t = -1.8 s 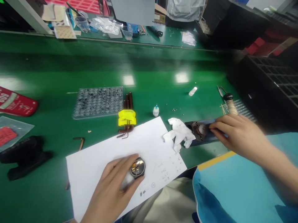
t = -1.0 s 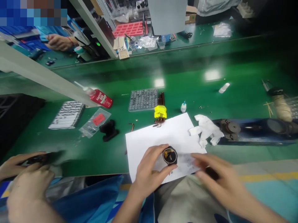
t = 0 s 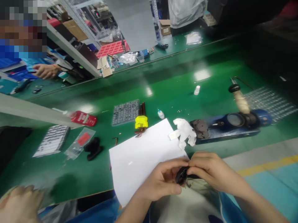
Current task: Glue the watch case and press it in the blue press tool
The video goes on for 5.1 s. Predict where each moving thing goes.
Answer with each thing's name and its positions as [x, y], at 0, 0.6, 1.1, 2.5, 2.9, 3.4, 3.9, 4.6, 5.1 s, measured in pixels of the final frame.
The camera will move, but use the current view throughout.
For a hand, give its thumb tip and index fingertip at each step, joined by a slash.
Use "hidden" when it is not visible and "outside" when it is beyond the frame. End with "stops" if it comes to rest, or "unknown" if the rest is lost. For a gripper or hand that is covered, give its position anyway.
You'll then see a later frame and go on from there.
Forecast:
round black watch case: [182, 175] [197, 126] [201, 125] [198, 127] [198, 126] [198, 127] [199, 126] [196, 139] [178, 170]
blue press tool's taped lever with black knob: [240, 100] [240, 100] [240, 100] [266, 103] [258, 126] [257, 126] [256, 126] [240, 101] [240, 101]
left hand: [182, 195]/[188, 165] [201, 136]/[201, 122] [203, 134]/[204, 118] [199, 134]/[199, 119] [200, 134]/[199, 119] [200, 135]/[200, 119] [202, 135]/[199, 120] [189, 132]/[206, 132] [165, 160]/[199, 170]
right hand: [186, 168]/[188, 176] [211, 150]/[209, 157] [213, 151]/[211, 157] [276, 74]/[260, 96] [277, 130]/[273, 135] unknown

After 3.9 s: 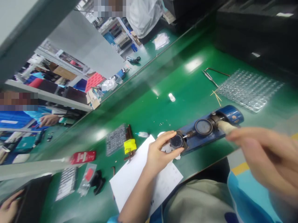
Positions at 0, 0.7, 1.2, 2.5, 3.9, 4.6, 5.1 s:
round black watch case: [176, 141] [154, 174] [137, 219] hidden hidden hidden hidden
round black watch case: hidden hidden hidden hidden hidden outside [152, 187]
blue press tool's taped lever with black knob: [229, 129] [207, 104] stops
left hand: [182, 149]/[176, 134] [142, 172]/[167, 161] [122, 212]/outside unknown
right hand: [238, 139]/[229, 143] [180, 178]/[167, 167] [152, 209]/[154, 216] [171, 183]/[176, 189] outside outside [152, 198]/[151, 169]

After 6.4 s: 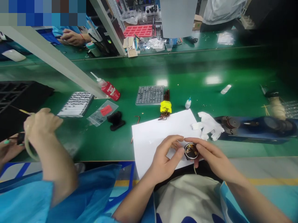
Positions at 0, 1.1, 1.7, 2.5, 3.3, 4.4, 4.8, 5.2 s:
round black watch case: [191, 151] [172, 144] [171, 147] [172, 145] [172, 146] stops
small glue bottle with blue needle tip: [188, 103] [188, 106] [203, 139] [199, 154] [197, 151] stops
left hand: [183, 149]/[184, 139] [175, 150]/[173, 137] [179, 153]/[173, 141] [179, 151]/[174, 140] [179, 152]/[175, 140] [180, 151]/[175, 141] [180, 151]/[176, 140] [179, 155]/[177, 141]
right hand: [194, 145]/[184, 142] [190, 97]/[185, 103] [211, 133]/[202, 137] [191, 154]/[189, 146] [192, 149]/[187, 144] [192, 151]/[188, 144] [193, 151]/[191, 144] [192, 148]/[191, 144]

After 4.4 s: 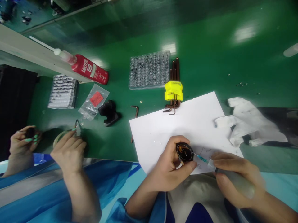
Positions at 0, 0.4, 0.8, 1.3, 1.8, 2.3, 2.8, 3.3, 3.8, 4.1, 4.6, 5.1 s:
small glue bottle with blue needle tip: [234, 180] [236, 176] [233, 174] [234, 171] [234, 170] [234, 169] [234, 168] [231, 167] [259, 124] [217, 98] [209, 101] [209, 101]
left hand: [197, 163]/[189, 145] [197, 164]/[190, 145] [195, 167]/[193, 146] [193, 169]/[194, 147] [193, 170]/[195, 147] [194, 169]/[195, 147] [194, 170]/[196, 147] [195, 170]/[196, 147] [196, 168]/[192, 142] [190, 165]/[188, 145] [189, 166]/[185, 141] [189, 168]/[185, 144]
right hand: [220, 172]/[216, 169] [220, 170]/[222, 168] [218, 165]/[220, 167] [216, 164]/[219, 166] [217, 164]/[219, 166] [217, 162]/[217, 164] [216, 162]/[216, 164] [214, 160]/[215, 164] [238, 126]/[242, 119] [209, 102]/[213, 92] [199, 108]/[204, 85] [137, 87]/[140, 81]

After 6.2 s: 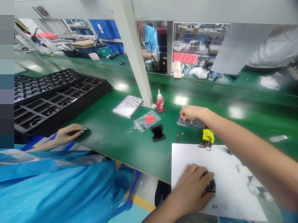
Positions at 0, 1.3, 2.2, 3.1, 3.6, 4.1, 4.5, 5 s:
round black watch case: [210, 185] [206, 174] [208, 175] [209, 175] [248, 207] [249, 192] [270, 192] outside
left hand: [216, 198]/[214, 177] [208, 185]/[208, 172] [210, 184]/[211, 173] [205, 180]/[206, 165] [248, 211]/[233, 193] [257, 212]/[241, 179] [271, 202]/[269, 180] outside
right hand: [182, 121]/[184, 120] outside outside outside [250, 209]/[247, 195] [259, 204]/[260, 209] [292, 215]/[288, 216] outside/[294, 214]

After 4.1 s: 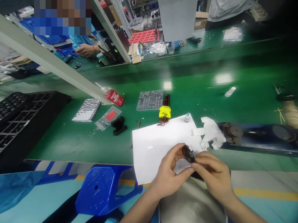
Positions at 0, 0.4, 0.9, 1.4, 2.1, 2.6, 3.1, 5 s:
round black watch case: [188, 154] [205, 148] [234, 128] [237, 128] [235, 128] [232, 128] [228, 128] [232, 128]
blue press tool's taped lever with black knob: [290, 110] [290, 110] [290, 110] [290, 110] [290, 110] [290, 110] [273, 113] outside
left hand: [192, 168]/[184, 145] [207, 156]/[204, 138] [235, 138]/[239, 122] [237, 137]/[243, 122] [234, 138]/[242, 121] [230, 137]/[238, 120] [227, 135]/[231, 121] [231, 133]/[234, 122]
right hand: [194, 161]/[193, 165] [220, 161]/[214, 163] [235, 158]/[229, 158] [236, 159]/[230, 159] [238, 160]/[231, 159] [248, 165]/[239, 163] [278, 80]/[268, 90] outside

